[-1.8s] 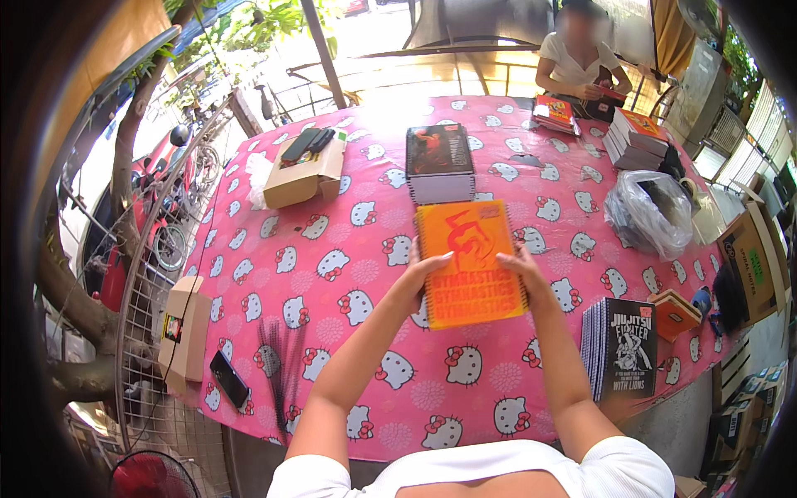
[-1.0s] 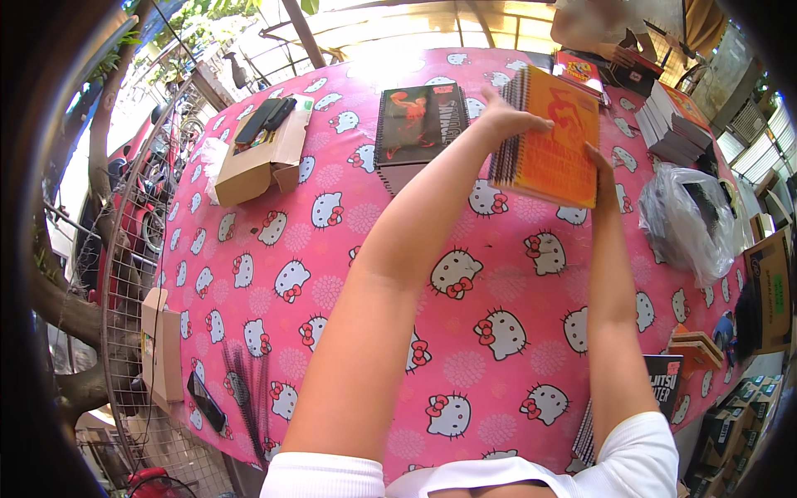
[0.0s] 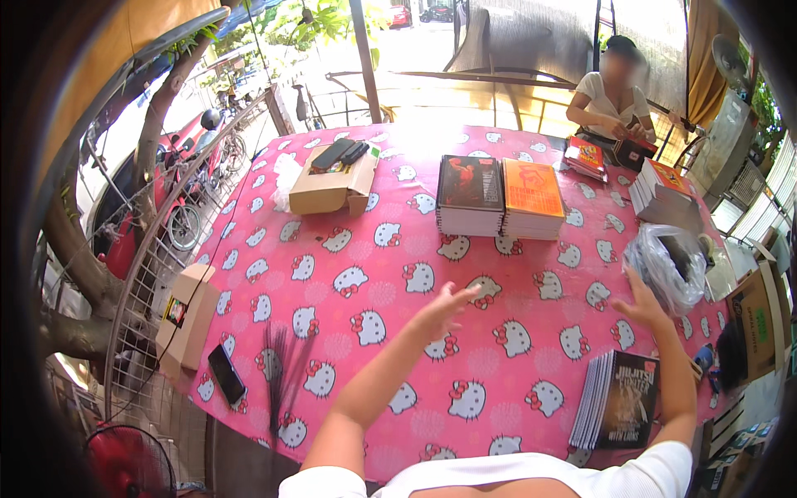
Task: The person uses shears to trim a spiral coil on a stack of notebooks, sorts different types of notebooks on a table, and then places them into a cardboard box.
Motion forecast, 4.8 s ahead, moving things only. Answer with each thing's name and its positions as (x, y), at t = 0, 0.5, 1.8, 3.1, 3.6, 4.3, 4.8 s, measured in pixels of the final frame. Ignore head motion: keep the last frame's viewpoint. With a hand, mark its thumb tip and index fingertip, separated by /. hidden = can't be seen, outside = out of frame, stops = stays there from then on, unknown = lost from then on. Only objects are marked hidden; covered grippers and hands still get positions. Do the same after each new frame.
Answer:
stack of black jiujitsu notebooks: (620, 400) (620, 400) (622, 399) (616, 397) (622, 290) (498, 147) (489, 163)
left hand: (481, 287)/(450, 284) (589, 410)/(564, 395) (603, 401)/(610, 405) (598, 373)/(596, 388) (579, 317)/(604, 298) (512, 154)/(500, 148) (498, 147)/(503, 164)
right hand: (616, 304)/(630, 268) (664, 403)/(632, 396) (678, 394)/(637, 384) (646, 400)/(617, 395) (722, 321)/(675, 279) (540, 153)/(526, 158) (636, 232)/(644, 207)

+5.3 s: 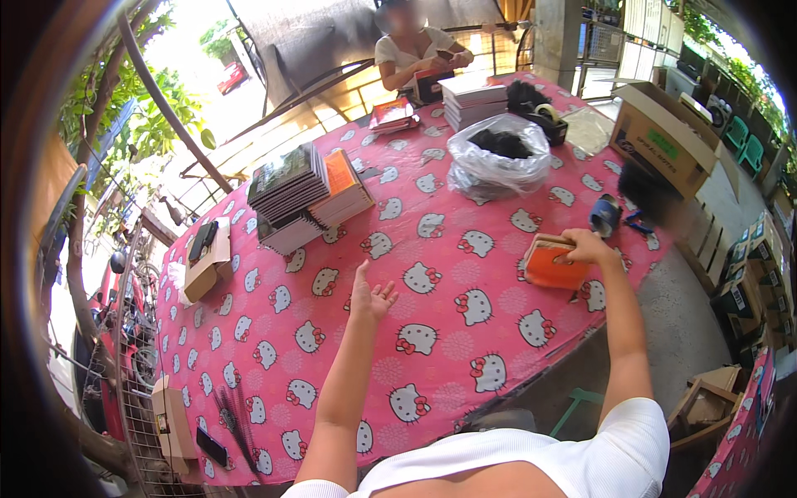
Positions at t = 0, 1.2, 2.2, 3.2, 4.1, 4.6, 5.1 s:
orange wooden block jig: (557, 263) (576, 281) stops
left hand: (364, 260)/(363, 279) (605, 214)/(574, 180) (603, 157)/(577, 136) (676, 115)/(680, 133) (681, 127)/(660, 106) stops
right hand: (558, 268)/(561, 245) (665, 390)/(673, 375) (711, 223)/(712, 215) (713, 154)/(709, 142) (690, 71)/(692, 65) (690, 76)/(691, 58) (702, 67)/(704, 50)

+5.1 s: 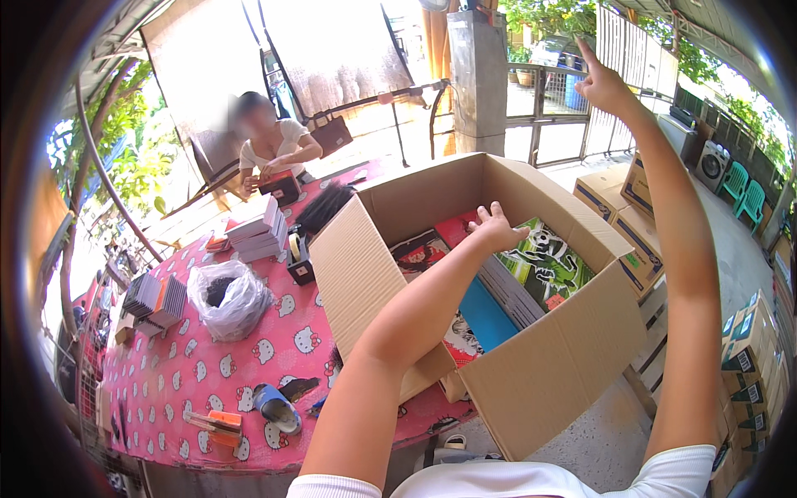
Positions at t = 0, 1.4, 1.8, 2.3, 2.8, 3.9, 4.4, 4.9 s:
left hand: (531, 232)/(488, 203) (511, 221)/(487, 235) (497, 222)/(489, 249) (484, 219)/(493, 256) (480, 253)/(481, 263) (482, 257)/(495, 265) (493, 251)/(499, 265) (486, 249)/(491, 266)
right hand: (577, 84)/(576, 38) (576, 273)/(582, 286) (567, 278)/(581, 287) (569, 87)/(581, 64) (579, 90)/(583, 75) (566, 97)/(564, 77) (587, 97)/(589, 89) (646, 124)/(655, 110)

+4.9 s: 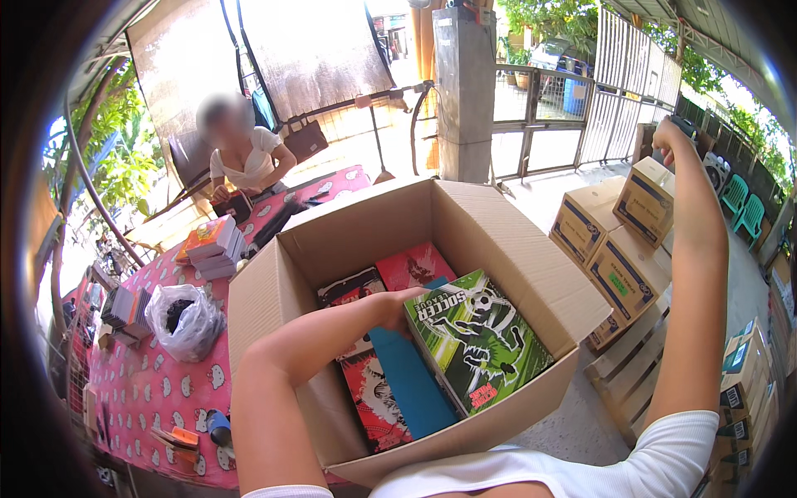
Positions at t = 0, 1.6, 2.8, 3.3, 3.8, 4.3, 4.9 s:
stack of green soccer notebooks: (478, 341) (478, 341) (478, 341) (478, 341) (478, 341) (483, 334) (424, 333)
left hand: (436, 294)/(443, 313) (441, 294)/(448, 313) (412, 283)/(438, 288) (403, 280)/(449, 298) (393, 290)/(425, 322) (444, 325)/(419, 309) (398, 309)/(399, 308)
right hand: (657, 143)/(668, 125) (486, 297)/(449, 262) (666, 163)/(671, 127) (620, 202)/(614, 179) (536, 371)/(539, 354) (552, 371)/(552, 359) (421, 275)/(423, 315)

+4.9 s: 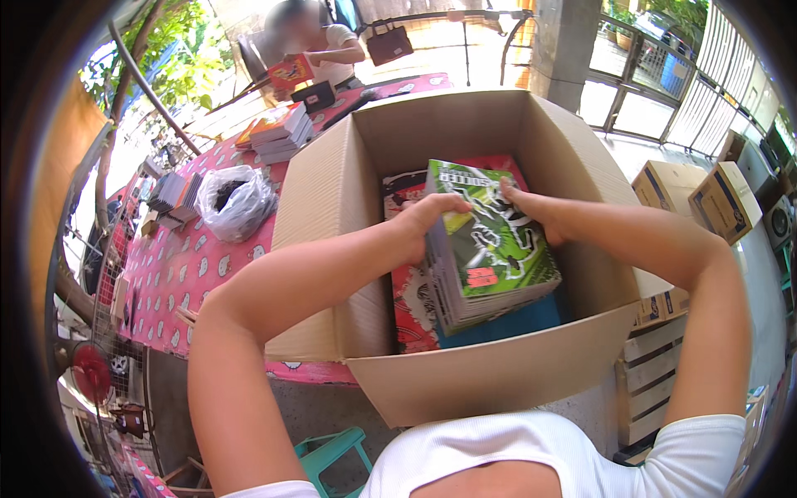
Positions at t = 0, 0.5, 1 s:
stack of green soccer notebooks: (491, 237) (466, 215) (344, 157)
left hand: (467, 207)/(467, 209) (463, 196)/(416, 181) (341, 140)/(272, 58)
right hand: (497, 181)/(489, 223) (497, 158)/(481, 190) (524, 14)/(469, 16)

